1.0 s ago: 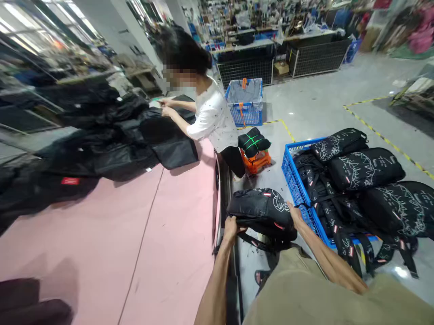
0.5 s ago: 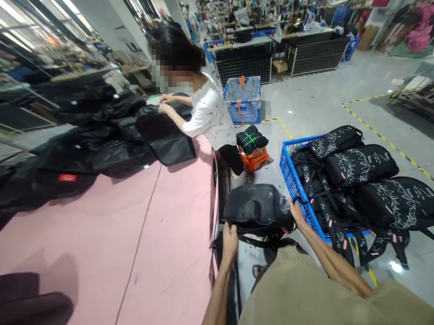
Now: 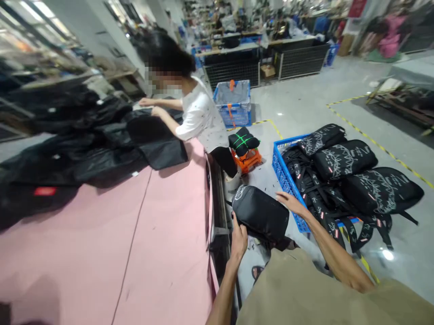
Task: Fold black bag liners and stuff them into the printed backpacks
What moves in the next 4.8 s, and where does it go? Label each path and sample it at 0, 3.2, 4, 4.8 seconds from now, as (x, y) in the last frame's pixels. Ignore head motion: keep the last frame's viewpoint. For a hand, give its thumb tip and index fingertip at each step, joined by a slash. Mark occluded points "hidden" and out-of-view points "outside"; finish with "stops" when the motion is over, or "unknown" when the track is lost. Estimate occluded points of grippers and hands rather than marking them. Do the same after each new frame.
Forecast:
black backpack with white print: (157, 141) outside (149, 277) (177, 308)
left hand: (243, 222)/(235, 211) outside outside outside
right hand: (273, 197)/(272, 196) (173, 303)/(184, 287) (186, 284)/(183, 279) outside

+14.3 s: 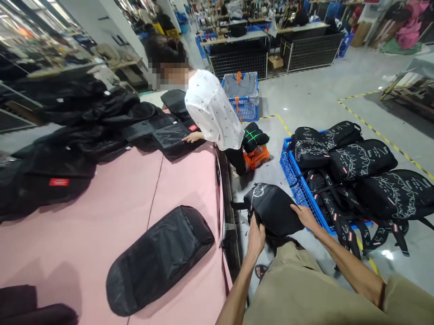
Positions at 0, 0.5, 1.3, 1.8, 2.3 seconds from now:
black backpack with white print: (275, 210) (265, 200) (267, 177) (424, 117) (382, 189)
left hand: (260, 223)/(255, 211) (261, 226)/(258, 210) (269, 203)/(259, 185) (281, 239)/(261, 214) (261, 248)/(251, 234)
right hand: (289, 202)/(292, 213) (278, 186)/(281, 199) (281, 168)/(286, 178) outside (411, 185)/(399, 192)

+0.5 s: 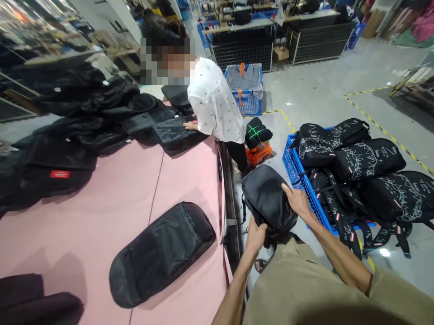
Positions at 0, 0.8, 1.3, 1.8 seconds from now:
black backpack with white print: (269, 200) (273, 177) outside (393, 193)
left hand: (264, 226)/(261, 209) (274, 204)/(264, 185) (288, 244)/(266, 217) (264, 249)/(253, 233)
right hand: (282, 186)/(285, 199) (288, 168)/(292, 179) outside (426, 190)/(411, 196)

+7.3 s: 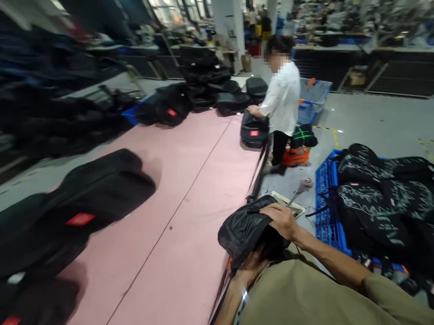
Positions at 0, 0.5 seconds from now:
black backpack with shiny lining: (251, 233) (301, 207)
left hand: (268, 263)/(269, 247) (288, 203)/(297, 184)
right hand: (266, 221)/(258, 214) (332, 199)/(325, 194)

